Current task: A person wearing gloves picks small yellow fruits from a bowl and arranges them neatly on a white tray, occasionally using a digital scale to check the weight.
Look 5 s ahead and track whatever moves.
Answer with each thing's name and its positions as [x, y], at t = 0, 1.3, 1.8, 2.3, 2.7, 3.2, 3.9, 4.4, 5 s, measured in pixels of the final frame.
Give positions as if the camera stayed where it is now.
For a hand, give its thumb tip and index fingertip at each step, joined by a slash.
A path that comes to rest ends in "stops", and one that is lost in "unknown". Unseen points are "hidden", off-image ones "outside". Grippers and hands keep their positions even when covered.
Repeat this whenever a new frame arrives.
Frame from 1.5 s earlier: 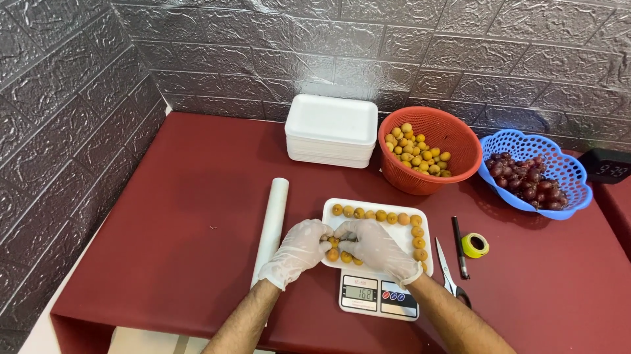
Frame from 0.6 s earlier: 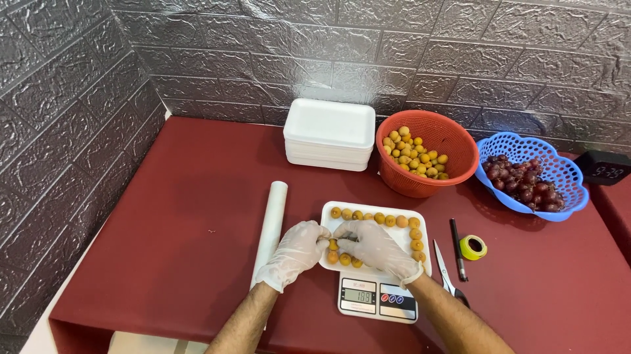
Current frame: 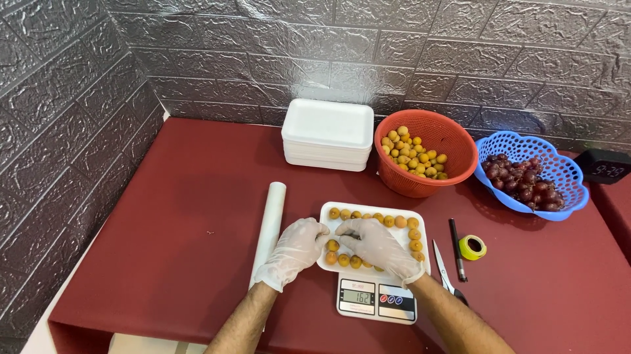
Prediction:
left hand: [325, 239]/[325, 237] [423, 131]/[428, 136] [419, 130]/[418, 131] [423, 132]/[422, 131] [421, 134]/[419, 132] [423, 132]/[426, 129] [421, 126]/[422, 121] [419, 123]/[423, 118] [421, 135]/[423, 128]
right hand: [345, 243]/[337, 238] [433, 139]/[427, 135] [427, 141]/[424, 138] [428, 139]/[426, 137] [430, 137]/[423, 134] [426, 144]/[420, 135] [419, 141]/[418, 128] [425, 131]/[427, 114] [424, 140]/[428, 123]

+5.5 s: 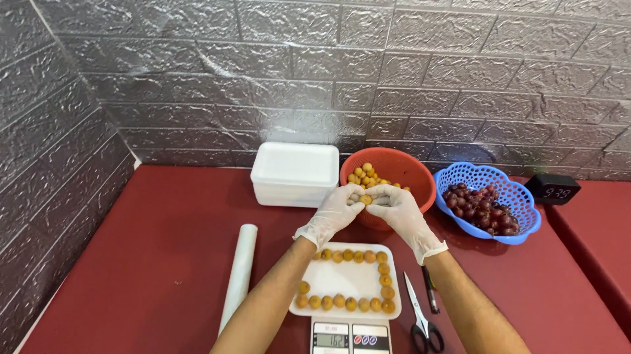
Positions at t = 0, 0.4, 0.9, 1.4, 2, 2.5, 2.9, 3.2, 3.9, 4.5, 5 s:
small yellow fruit: [366, 200] [334, 239] [309, 269] [304, 277] stops
left hand: [365, 205]/[367, 193] [327, 248]/[331, 234] [304, 280]/[305, 266] [299, 284]/[301, 274] [296, 285]/[299, 276] [295, 286]/[297, 277] [292, 281]/[295, 276] [294, 264]/[296, 261] [374, 178]/[374, 184] [383, 169]/[387, 171] [380, 171]/[381, 174]
right hand: [365, 211]/[367, 192] [335, 254]/[331, 234] [309, 279]/[303, 266] [308, 284]/[298, 276] [308, 283]/[299, 277] [308, 285]/[300, 276] [307, 285]/[301, 276] [314, 269]/[308, 260] [400, 182]/[398, 173] [389, 178]/[385, 175] [388, 179]/[387, 174]

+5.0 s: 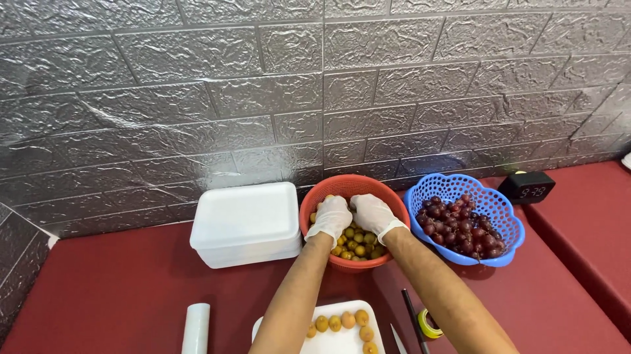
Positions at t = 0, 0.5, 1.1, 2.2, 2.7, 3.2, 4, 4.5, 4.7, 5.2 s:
small yellow fruit: hidden [350, 204] [349, 198] [348, 206] [331, 245] [290, 320] outside outside outside outside
left hand: [342, 210]/[344, 211] [344, 211]/[346, 209] [347, 202]/[348, 194] [345, 210]/[347, 200] [330, 248]/[332, 235] [291, 322]/[297, 304] outside outside outside outside
right hand: [353, 214]/[352, 207] [355, 208]/[351, 198] [348, 207]/[349, 193] [347, 217]/[349, 199] [329, 264]/[329, 241] [293, 339]/[288, 312] outside stops

